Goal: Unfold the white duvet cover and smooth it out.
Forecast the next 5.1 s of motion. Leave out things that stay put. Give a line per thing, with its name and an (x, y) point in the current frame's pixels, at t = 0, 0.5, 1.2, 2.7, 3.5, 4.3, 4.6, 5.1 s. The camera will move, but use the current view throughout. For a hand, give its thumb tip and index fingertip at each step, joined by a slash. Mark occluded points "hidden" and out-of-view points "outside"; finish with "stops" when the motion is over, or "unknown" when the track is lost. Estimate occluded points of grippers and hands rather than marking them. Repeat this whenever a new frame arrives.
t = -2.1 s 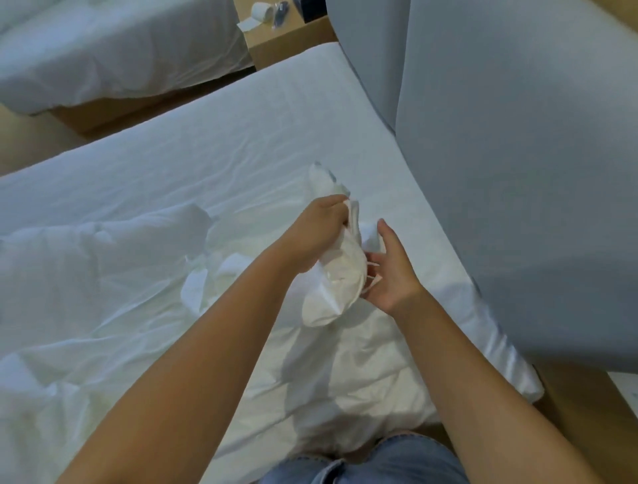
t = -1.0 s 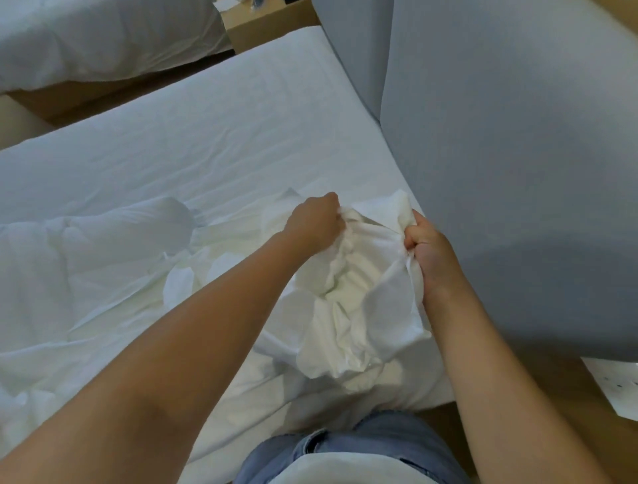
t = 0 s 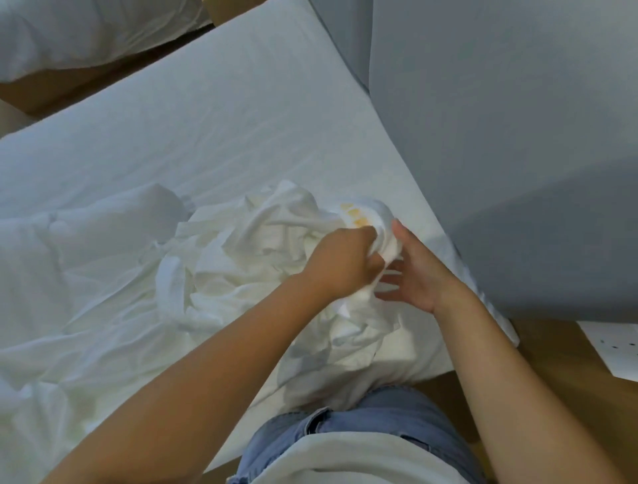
white duvet cover: (254, 279) (244, 283) (295, 301) (300, 298) (332, 286) (334, 292) (289, 311) (256, 274)
left hand: (374, 250)/(357, 254) (379, 218)/(355, 208) (307, 189)/(305, 193) (367, 223)/(360, 231) (367, 219)/(357, 176) (392, 174)/(396, 187) (321, 212)/(324, 183) (231, 160)/(242, 137)
right hand: (382, 229)/(364, 252) (400, 208)/(389, 192) (394, 232)/(382, 232) (400, 194)/(403, 199) (412, 149)/(415, 140) (421, 137)/(410, 139) (291, 122)/(286, 135) (220, 89)/(220, 98)

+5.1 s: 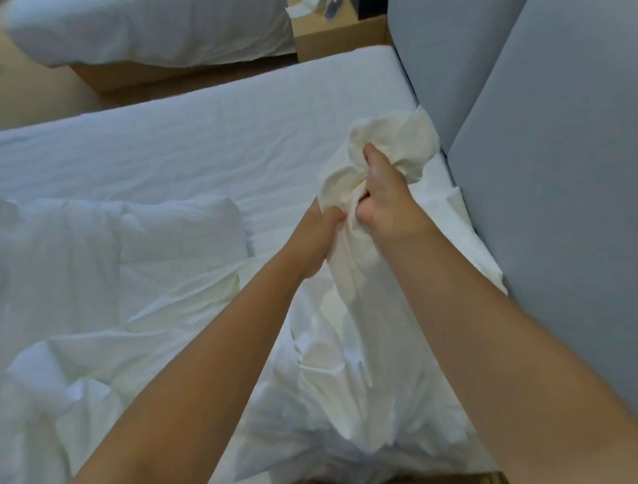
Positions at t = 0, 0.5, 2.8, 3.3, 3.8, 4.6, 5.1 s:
white duvet cover: (344, 334) (319, 188) hidden (314, 221) (258, 244) (211, 282) (247, 276)
left hand: (350, 215)/(361, 193) (295, 103)/(286, 98) unknown
right hand: (356, 146)/(351, 153) (284, 27)/(284, 51) unknown

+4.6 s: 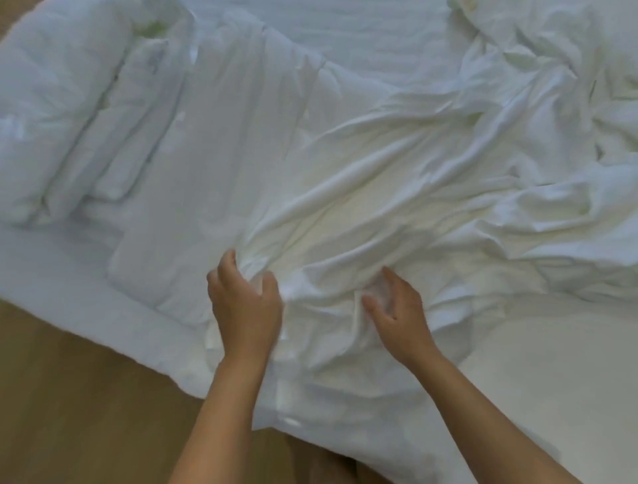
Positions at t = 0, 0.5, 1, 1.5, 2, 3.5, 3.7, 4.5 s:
white duvet cover: (419, 200) (434, 213) (519, 190) outside (550, 191) (546, 168) (522, 153) (521, 198)
left hand: (266, 273)/(240, 258) (483, 292)/(482, 260) (577, 266)/(587, 235) outside (534, 254)/(539, 277) (514, 84)/(507, 41) (522, 179)/(509, 166) (462, 115)/(438, 136)
right hand: (363, 295)/(384, 267) (498, 295)/(515, 279) (633, 251)/(621, 259) outside (591, 204)/(606, 189) (473, 121)/(457, 116) (521, 189)/(523, 176) (522, 309)/(513, 311)

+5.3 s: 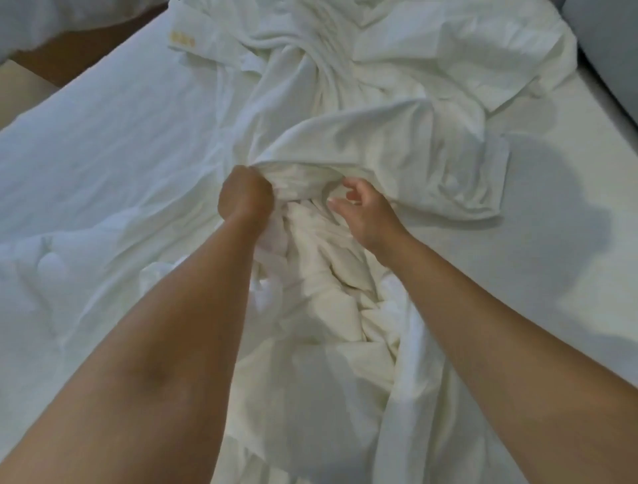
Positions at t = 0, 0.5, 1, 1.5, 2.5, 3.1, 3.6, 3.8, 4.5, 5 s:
white duvet cover: (319, 220) (318, 215) (414, 256) (467, 295) (510, 320) (506, 308) (466, 306) (437, 310) (398, 273) (372, 218)
left hand: (249, 176)/(247, 180) (257, 164)/(227, 138) outside outside/(632, 324) outside outside outside (471, 366)/(444, 333) (340, 261)/(342, 250) (489, 187)/(468, 115)
right hand: (324, 196)/(339, 177) (444, 201)/(430, 217) outside outside outside outside outside outside (460, 177)/(453, 160) (514, 157)/(568, 119)

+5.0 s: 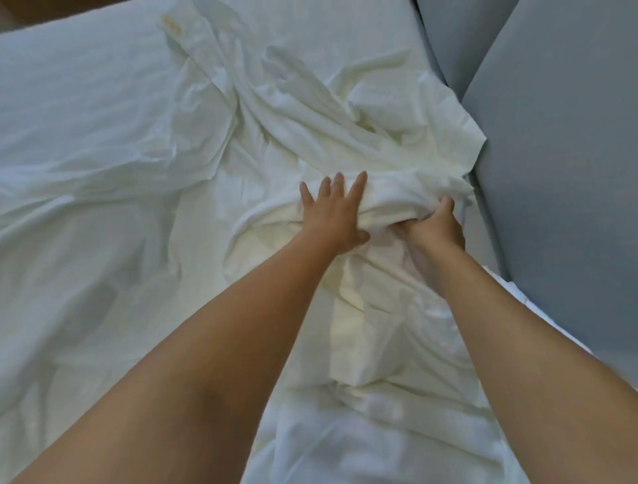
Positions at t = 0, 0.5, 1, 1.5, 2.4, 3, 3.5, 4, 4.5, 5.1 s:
white duvet cover: (269, 234) (271, 199) (294, 228) (319, 186) (330, 102) (302, 131) (304, 184) (321, 239) (297, 320) (216, 374)
left hand: (368, 232)/(361, 168) (226, 98)/(224, 106) (329, 182)/(270, 150) (321, 140)/(295, 104) (327, 55)/(309, 36) (360, 149)/(339, 119) (385, 195)/(362, 193) (395, 305)/(384, 318) outside/(352, 400) outside/(38, 474)
right hand: (392, 211)/(441, 193) (241, 48)/outside (368, 142)/(438, 129) (338, 65)/(338, 52) (324, 47)/(329, 12) (355, 92)/(362, 81) (398, 209)/(435, 213) (529, 273)/(563, 265) (483, 400)/(481, 363) outside/(190, 474)

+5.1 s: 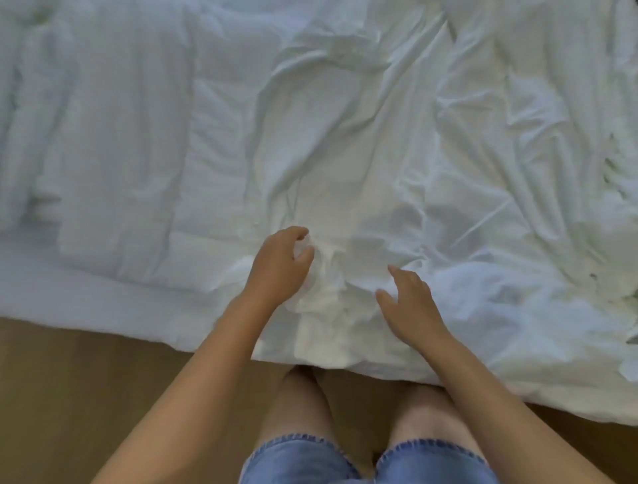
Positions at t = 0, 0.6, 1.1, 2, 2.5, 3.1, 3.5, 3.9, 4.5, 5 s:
white duvet cover: (439, 190) (402, 184) (409, 198) (406, 224) (367, 228) (412, 227) (403, 223) (417, 208) (445, 220) (560, 194)
left hand: (309, 243)/(305, 226) (288, 273)/(290, 277) (275, 323)/(268, 286) (274, 292)/(285, 291) (243, 352)/(234, 374) (263, 288)/(282, 287) (269, 309)/(265, 310) (308, 387)/(307, 383) (367, 395)/(370, 400) outside
right hand: (377, 286)/(387, 260) (295, 265)/(301, 257) (288, 292)/(300, 278) (300, 288)/(317, 298) (242, 306)/(237, 312) (323, 370)/(342, 359) (313, 327)/(307, 317) (398, 355)/(399, 330) (441, 386)/(442, 366) outside/(604, 354)

